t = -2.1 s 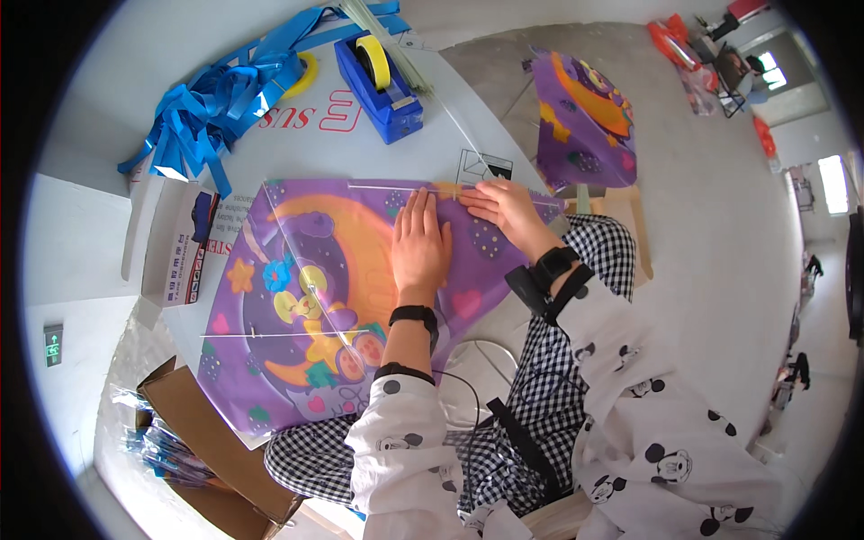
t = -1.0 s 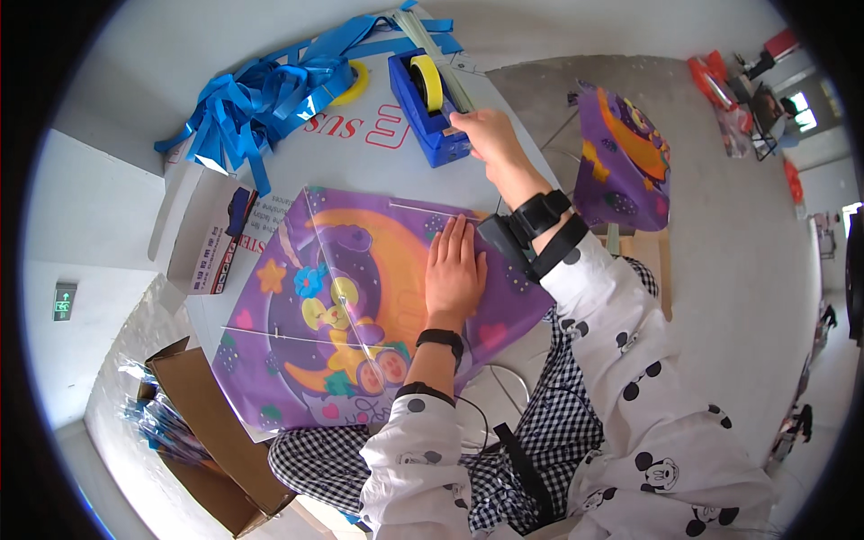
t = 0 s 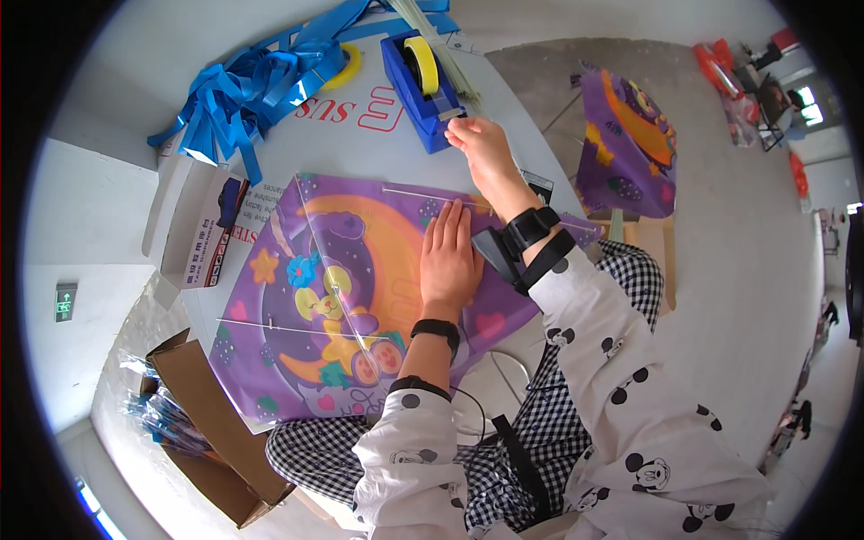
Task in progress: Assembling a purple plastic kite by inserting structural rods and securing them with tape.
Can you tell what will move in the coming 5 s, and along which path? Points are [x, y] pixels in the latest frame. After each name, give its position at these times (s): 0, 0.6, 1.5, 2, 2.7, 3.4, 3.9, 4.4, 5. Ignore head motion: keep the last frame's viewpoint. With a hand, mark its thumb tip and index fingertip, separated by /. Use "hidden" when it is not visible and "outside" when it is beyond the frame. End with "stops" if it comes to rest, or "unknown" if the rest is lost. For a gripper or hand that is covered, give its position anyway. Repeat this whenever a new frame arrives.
piece of clear tape: [451, 117] [450, 113] [493, 219] [499, 240] [502, 238] [471, 215] [461, 202] stops
right hand: [451, 117]/[447, 125] [446, 119]/[448, 127] [508, 232]/[503, 224] [517, 243]/[511, 239] [521, 241]/[509, 228] [492, 202]/[484, 197] [465, 189]/[471, 187] [467, 190]/[474, 188] [462, 192]/[472, 169]

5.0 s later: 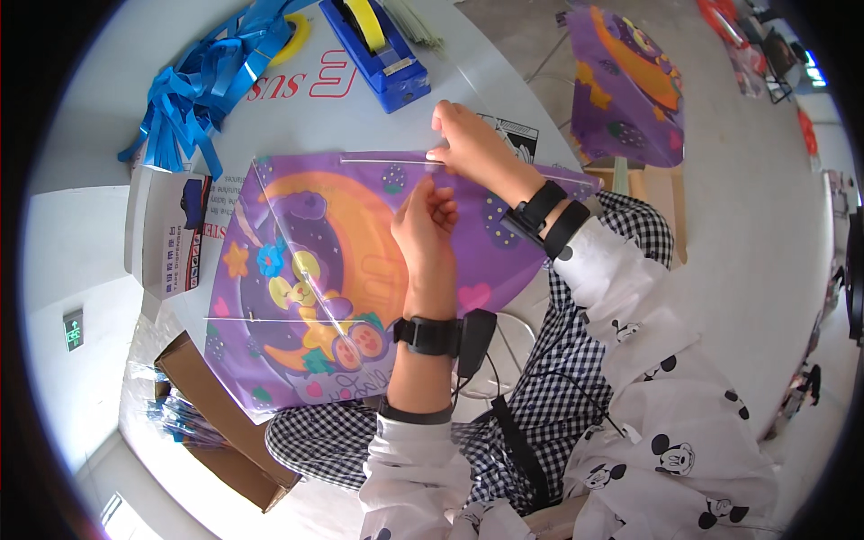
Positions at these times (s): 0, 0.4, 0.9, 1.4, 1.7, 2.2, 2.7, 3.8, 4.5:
left hand: [425, 181]/[430, 178] [447, 199]/[422, 159] [417, 185]/[404, 160] [411, 180]/[405, 170] [408, 171]/[404, 176] [416, 164]/[404, 179] [420, 161]/[405, 173] [435, 200]/[417, 161] [439, 224]/[432, 207]
right hand: [434, 149]/[443, 123] [497, 162]/[500, 142] [464, 173]/[460, 159] [455, 169]/[453, 159] [452, 172]/[450, 161] [451, 171]/[447, 161] [438, 178]/[444, 164] [490, 103]/[497, 107] [472, 226]/[494, 200]

